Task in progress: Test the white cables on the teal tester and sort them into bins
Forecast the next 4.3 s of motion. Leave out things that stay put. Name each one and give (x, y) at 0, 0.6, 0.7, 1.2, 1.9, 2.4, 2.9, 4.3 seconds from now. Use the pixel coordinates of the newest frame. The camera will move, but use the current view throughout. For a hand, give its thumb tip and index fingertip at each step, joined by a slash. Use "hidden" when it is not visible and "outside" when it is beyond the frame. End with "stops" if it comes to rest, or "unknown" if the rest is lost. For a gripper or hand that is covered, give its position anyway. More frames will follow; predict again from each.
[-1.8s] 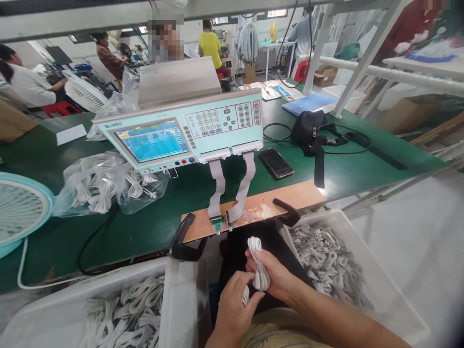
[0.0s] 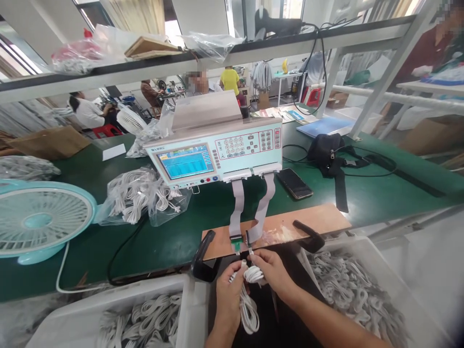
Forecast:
coiled white cable: (249, 313) (232, 318) (233, 312) (244, 305) (240, 289) (244, 302) (261, 319) (262, 316)
left hand: (245, 266)/(245, 264) (247, 265)/(251, 276) (243, 262)/(246, 275) (240, 259)/(244, 264) (240, 251)/(244, 264) (243, 251)/(244, 267) (242, 263)/(252, 278) (252, 282)/(254, 287)
right hand: (250, 256)/(251, 265) (247, 255)/(249, 264) (247, 254)/(249, 263) (248, 254)/(248, 264) (246, 256)/(243, 261) (246, 258)/(247, 265) (313, 291)/(317, 290) (259, 290)/(258, 299)

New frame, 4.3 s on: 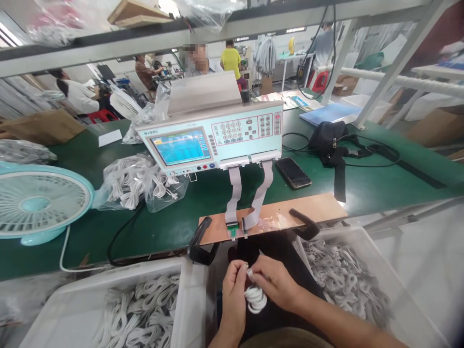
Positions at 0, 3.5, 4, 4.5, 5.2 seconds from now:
coiled white cable: hidden hidden hidden (257, 274) (272, 279)
coiled white cable: hidden hidden hidden (263, 328) (252, 312)

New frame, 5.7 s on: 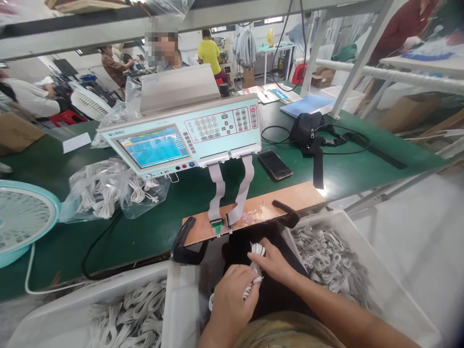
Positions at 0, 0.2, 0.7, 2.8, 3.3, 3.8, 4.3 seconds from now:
coiled white cable: (257, 259) (251, 295) (244, 313) (229, 257) (229, 256) (247, 271) hidden
coiled white cable: (246, 291) (234, 314) hidden (220, 282) (219, 268) (232, 281) (250, 292)
left hand: (255, 282)/(261, 282) (245, 267)/(248, 277) unknown
right hand: (250, 254)/(258, 251) (254, 270)/(251, 259) (243, 299)/(245, 288) (227, 236)/(226, 241) (225, 237)/(227, 245) (244, 248)/(254, 256) (248, 293)/(244, 299)

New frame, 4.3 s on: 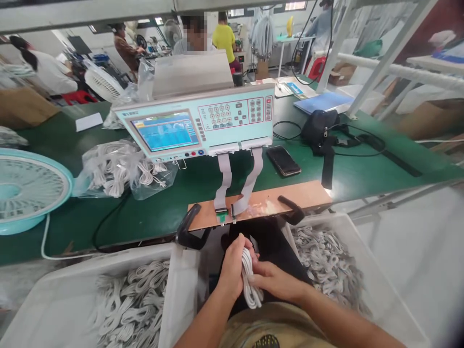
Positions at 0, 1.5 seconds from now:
coiled white cable: (250, 280) (237, 248)
left hand: (242, 234)/(251, 246) (230, 232)/(233, 234)
right hand: (249, 281)/(244, 286) (238, 229)/(239, 237)

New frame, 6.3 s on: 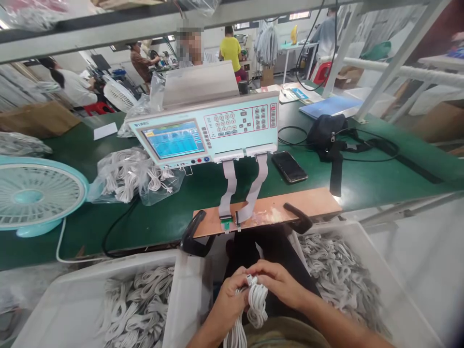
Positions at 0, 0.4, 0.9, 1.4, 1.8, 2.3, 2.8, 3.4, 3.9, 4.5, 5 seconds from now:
coiled white cable: (257, 302) (259, 308) (243, 258) (242, 256) (240, 256) (239, 255) (236, 254) (238, 253) (244, 276) hidden hidden
coiled white cable: (236, 331) (235, 306) (225, 298) (217, 293) (216, 290) (224, 284) (230, 279) (224, 263) (233, 295) (253, 304) (247, 275)
left hand: (259, 287)/(258, 296) (243, 294)/(256, 285) (240, 254)/(242, 254) (234, 253)/(238, 257) (231, 241)/(232, 257) (227, 237)/(229, 252) (227, 238)/(234, 246) (227, 231)/(230, 245) (236, 242)/(241, 252) (248, 256)/(254, 260) (245, 273)/(245, 268)
right hand: (258, 278)/(249, 276) (252, 286)/(254, 295) (240, 236)/(240, 247) (239, 235)/(242, 246) (237, 235)/(239, 246) (235, 233)/(236, 242) (235, 233)/(234, 242) (236, 235)/(233, 241) (244, 249)/(251, 259) (252, 277)/(252, 283) (250, 258)/(253, 265)

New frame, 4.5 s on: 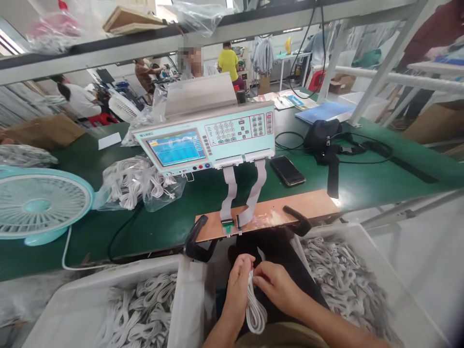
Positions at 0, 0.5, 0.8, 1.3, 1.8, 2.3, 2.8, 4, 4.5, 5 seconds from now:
coiled white cable: (254, 307) (248, 278) (238, 266) (237, 272) (240, 259) (239, 259) (238, 255) (238, 256) (237, 256) (234, 258)
bunch of coiled white cables: hidden hidden hidden hidden hidden hidden hidden (141, 335) (128, 341) outside
left hand: (248, 260)/(255, 263) (246, 277)/(245, 271) (239, 252)/(235, 257) (233, 251)/(230, 255) (236, 247)/(234, 247) (229, 245)/(235, 244) (227, 245)/(233, 241) (153, 341)/(164, 310) (135, 340)/(138, 326) outside
right hand: (252, 281)/(253, 286) (251, 261)/(253, 268) (244, 249)/(245, 254) (240, 253)/(243, 255) (240, 240)/(242, 247) (236, 239)/(241, 246) (236, 237)/(239, 244) (235, 243)/(240, 240) (235, 243)/(240, 240) (234, 242)/(238, 244)

